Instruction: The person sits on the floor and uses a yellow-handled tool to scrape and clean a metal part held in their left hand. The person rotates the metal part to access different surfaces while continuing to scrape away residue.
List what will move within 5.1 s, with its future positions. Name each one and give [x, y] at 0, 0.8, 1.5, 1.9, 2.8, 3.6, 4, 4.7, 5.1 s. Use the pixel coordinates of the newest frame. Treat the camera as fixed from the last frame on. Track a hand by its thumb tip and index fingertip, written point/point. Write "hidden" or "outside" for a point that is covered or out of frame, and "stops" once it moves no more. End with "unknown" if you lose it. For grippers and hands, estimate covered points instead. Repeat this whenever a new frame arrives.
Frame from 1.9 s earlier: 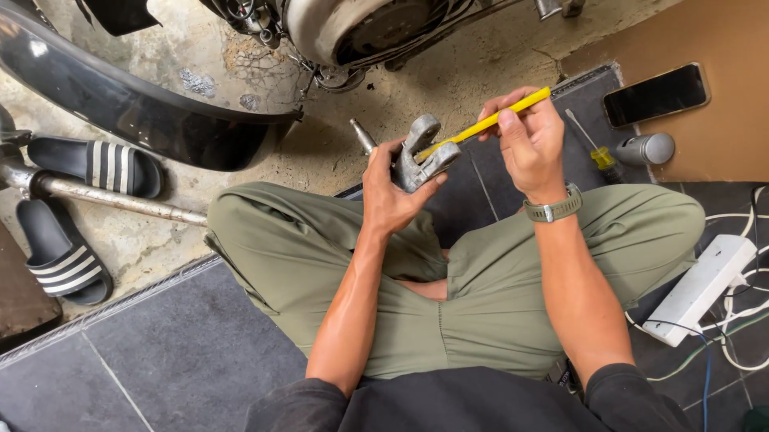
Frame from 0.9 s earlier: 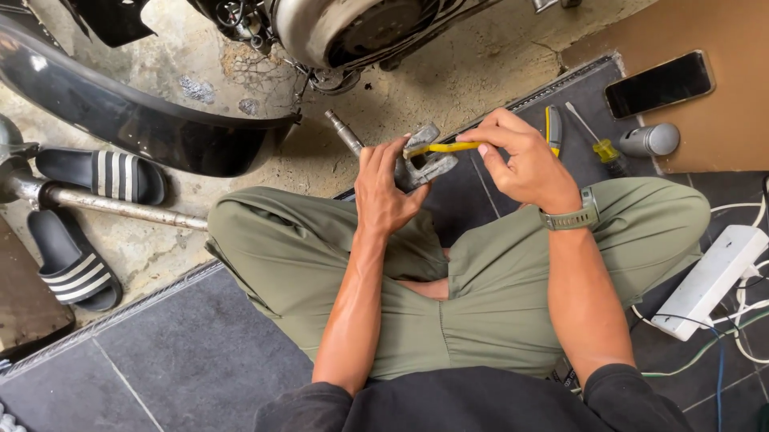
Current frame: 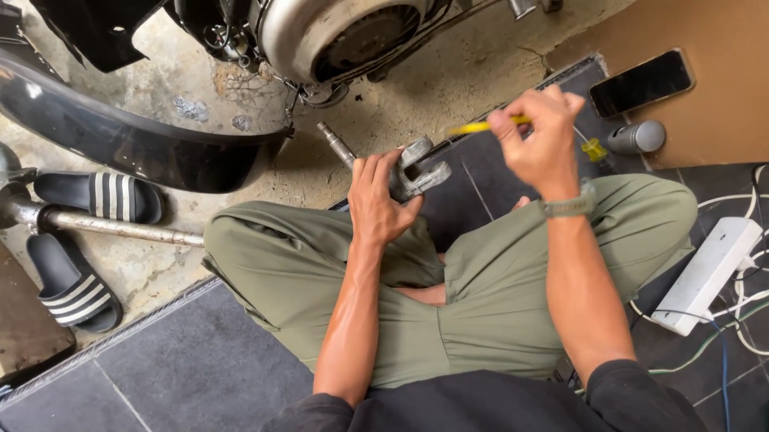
thin yellow-handled scraping tool: [505, 122] [478, 140] [488, 133] [490, 131] [496, 128] [484, 135] [489, 133] [476, 140] [488, 133]
right hand: [483, 112]/[506, 128] [439, 148]/[482, 140] [453, 142]/[495, 135] [448, 145]/[492, 137] [456, 136]/[501, 131] [445, 144]/[487, 139] [452, 141]/[491, 138] [441, 146]/[479, 142] [452, 138]/[490, 138]

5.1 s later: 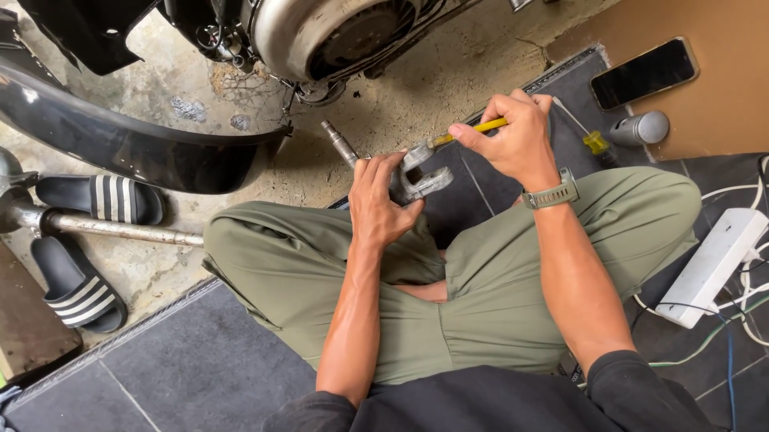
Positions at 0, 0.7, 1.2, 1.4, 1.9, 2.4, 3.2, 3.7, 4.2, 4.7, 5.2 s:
right hand: [451, 132]/[489, 131] [438, 142]/[479, 136] [454, 133]/[492, 133] [454, 133]/[491, 131] [445, 137]/[483, 136] [451, 135]/[491, 132] [454, 136]/[496, 131] [437, 147]/[478, 137] [445, 142]/[488, 137] [454, 136]/[498, 129] [437, 148]/[479, 136]

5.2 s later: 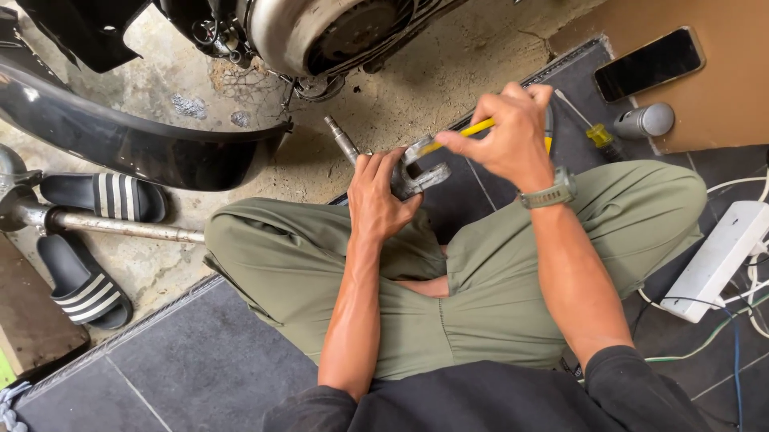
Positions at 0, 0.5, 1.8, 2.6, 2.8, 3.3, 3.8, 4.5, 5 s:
thin yellow-handled scraping tool: [478, 127] [482, 127] [478, 125] [484, 124] [492, 118] [474, 127] [484, 123] [478, 127] [485, 123]
right hand: [436, 142]/[479, 129] [439, 142]/[483, 131] [436, 136]/[485, 132] [443, 136]/[487, 129] [452, 126]/[497, 121] [432, 141]/[477, 135] [444, 132]/[491, 131] [433, 140]/[486, 135] [444, 133]/[492, 130]

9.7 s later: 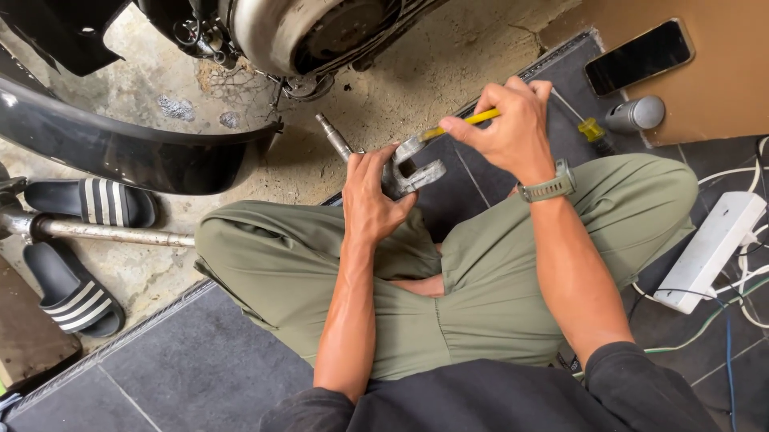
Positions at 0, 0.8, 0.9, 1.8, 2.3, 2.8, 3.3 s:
thin yellow-handled scraping tool: [483, 116] [470, 125] [482, 118] [468, 126] [482, 119] [476, 119] [473, 123]
right hand: [442, 125]/[490, 126] [428, 137]/[473, 135] [442, 128]/[487, 126] [428, 139]/[469, 135] [441, 128]/[489, 127] [433, 130]/[479, 129] [432, 133]/[480, 131]

